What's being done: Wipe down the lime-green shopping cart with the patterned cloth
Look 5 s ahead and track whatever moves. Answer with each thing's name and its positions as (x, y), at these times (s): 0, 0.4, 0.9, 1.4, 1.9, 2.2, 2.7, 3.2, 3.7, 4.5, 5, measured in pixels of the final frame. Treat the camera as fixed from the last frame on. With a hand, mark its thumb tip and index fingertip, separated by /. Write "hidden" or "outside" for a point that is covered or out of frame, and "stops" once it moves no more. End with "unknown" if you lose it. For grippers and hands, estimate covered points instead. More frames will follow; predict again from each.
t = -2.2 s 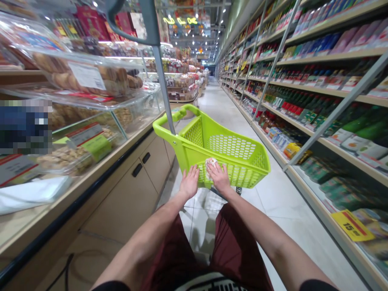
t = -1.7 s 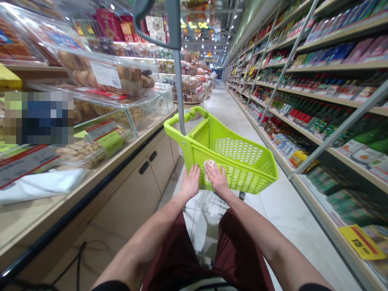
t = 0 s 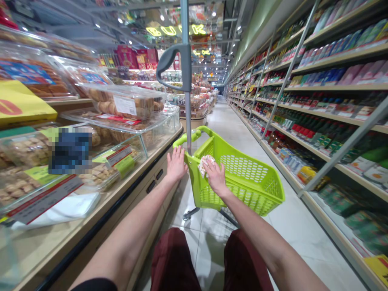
lime-green shopping cart: (229, 171) (231, 173) (229, 169) (216, 170) (207, 167) (206, 170) (206, 169) (208, 167) (211, 165) (214, 165) (214, 162)
patterned cloth: (206, 165) (227, 175) (213, 163) (216, 115) (226, 161) (219, 165) (216, 157) (219, 154) (226, 156) (220, 158) (229, 157)
left hand: (186, 165)/(185, 150) (188, 164)/(187, 151) (197, 170)/(199, 159) (206, 173)/(205, 164) (217, 173)/(212, 161) (214, 172)/(208, 157) (194, 167)/(190, 154) (188, 164)/(184, 154) (193, 168)/(190, 156) (213, 166)/(210, 152) (234, 165)/(228, 150)
right hand: (211, 173)/(204, 165) (234, 182)/(227, 171) (217, 171)/(212, 160) (216, 133)/(209, 126) (233, 164)/(226, 159) (223, 166)/(217, 159) (219, 164)/(214, 156) (221, 164)/(215, 154) (232, 166)/(225, 155) (227, 164)/(223, 151) (236, 169)/(234, 155)

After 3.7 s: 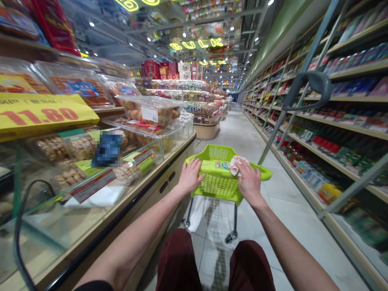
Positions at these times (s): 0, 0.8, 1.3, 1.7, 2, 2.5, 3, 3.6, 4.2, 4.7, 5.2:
patterned cloth: (236, 165) (230, 167) (238, 166) (212, 163) (240, 168) (230, 167) (229, 165) (223, 169) (211, 167) (223, 167) (216, 166)
left hand: (203, 173)/(202, 162) (223, 173)/(221, 160) (243, 175)/(238, 160) (212, 169)/(214, 160) (236, 175)/(241, 164) (228, 174)/(232, 164) (228, 174)/(234, 164) (216, 176)/(224, 169) (207, 173)/(212, 166) (217, 174)/(223, 166) (211, 172)/(216, 164)
right hand: (241, 175)/(235, 164) (236, 173)/(233, 160) (245, 178)/(244, 165) (246, 178)/(243, 165) (244, 178)/(244, 162) (247, 180)/(250, 163) (253, 180)/(255, 162) (252, 182)/(251, 165) (255, 184)/(251, 168) (234, 178)/(234, 165) (231, 171)/(231, 162)

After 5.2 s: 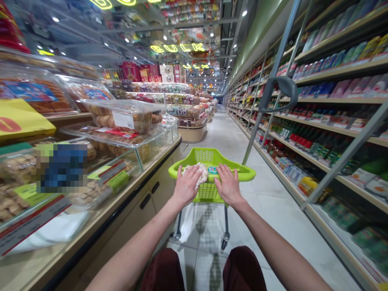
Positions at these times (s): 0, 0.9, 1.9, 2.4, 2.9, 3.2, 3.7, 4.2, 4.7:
lime-green shopping cart: (209, 175) (219, 176) (227, 179) (227, 179) (226, 181) (226, 180) (227, 182) (228, 184) (228, 185)
patterned cloth: (201, 174) (222, 184) (239, 182) (232, 183) (211, 183) (186, 178) (202, 182) (233, 185) (292, 181)
left hand: (195, 182)/(201, 171) (216, 192)/(221, 182) (231, 189)/(238, 181) (226, 189)/(232, 182) (206, 187)/(211, 182) (185, 183)/(188, 179) (196, 186)/(202, 181) (229, 193)/(231, 182) (232, 199)/(234, 184)
right hand: (217, 178)/(216, 168) (254, 176)/(250, 169) (256, 189)/(253, 184) (241, 190)/(240, 183) (237, 192)/(236, 184) (235, 195)/(233, 186) (235, 196)/(233, 187) (232, 193)/(233, 182) (294, 192)/(293, 179)

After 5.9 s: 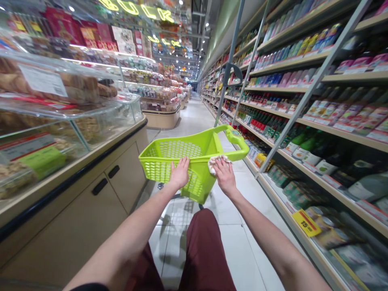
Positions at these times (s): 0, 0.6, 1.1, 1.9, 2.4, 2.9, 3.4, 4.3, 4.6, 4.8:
patterned cloth: (216, 164) (208, 163) (198, 179) (232, 148) (210, 165) (200, 178) (201, 172) (202, 154) (191, 173) (187, 163)
left hand: (184, 174)/(188, 159) (181, 179)/(184, 165) (198, 179)/(199, 176) (195, 179)/(196, 177) (191, 186)/(194, 175) (187, 186)/(192, 173) (187, 184)/(191, 171) (180, 185)/(182, 172) (178, 186)/(181, 173) (174, 185)/(175, 172)
right hand: (217, 172)/(212, 166) (212, 171)/(208, 165) (202, 175)/(200, 172) (231, 158)/(228, 148) (217, 173)/(209, 167) (207, 183)/(199, 178) (206, 180)/(199, 176) (204, 163)/(198, 156) (193, 182)/(188, 178) (191, 170)/(185, 165)

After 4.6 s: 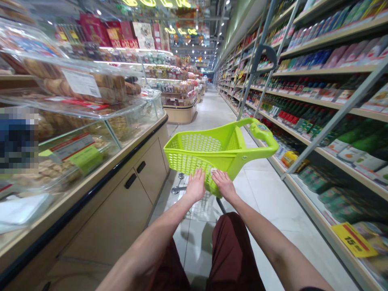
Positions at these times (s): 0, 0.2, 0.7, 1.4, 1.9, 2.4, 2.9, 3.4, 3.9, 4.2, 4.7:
patterned cloth: (214, 172) (210, 162) (200, 174) (186, 161) (176, 166) (176, 170) (188, 170) (199, 170) (206, 169) (212, 184) (218, 180)
left hand: (202, 186)/(204, 173) (197, 184)/(198, 171) (190, 183)/(192, 171) (180, 181)/(180, 169) (171, 182)/(171, 170) (168, 182)/(169, 170) (178, 184)/(178, 171) (189, 185)/(190, 172) (197, 186)/(198, 172) (201, 188)/(203, 175) (212, 187)/(216, 173)
right hand: (216, 182)/(211, 177) (215, 171)/(209, 165) (204, 179)/(199, 175) (190, 170)/(185, 166) (179, 173)/(175, 169) (178, 175)/(175, 172) (188, 178)/(186, 175) (200, 179)/(196, 175) (211, 178)/(206, 173) (215, 189)/(210, 185) (222, 186)/(217, 182)

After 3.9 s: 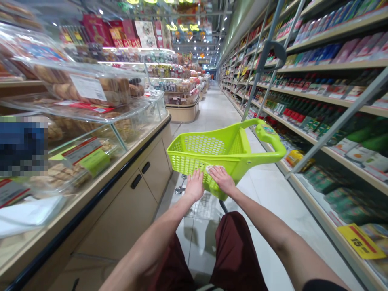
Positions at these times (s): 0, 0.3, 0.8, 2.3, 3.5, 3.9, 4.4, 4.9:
patterned cloth: (210, 170) (215, 184) (222, 181) (218, 161) (198, 158) (195, 172) (193, 169) (268, 148)
left hand: (200, 186)/(202, 173) (205, 189)/(207, 176) (216, 188)/(219, 174) (203, 184)/(206, 170) (193, 182)/(194, 169) (189, 184)/(190, 171) (186, 184)/(187, 172) (197, 166)/(198, 152)
right hand: (215, 179)/(209, 174) (218, 189)/(213, 185) (226, 187)/(220, 182) (223, 171)/(216, 164) (203, 170)/(197, 164) (197, 178)/(193, 174) (196, 176)/(190, 172) (269, 158)/(265, 144)

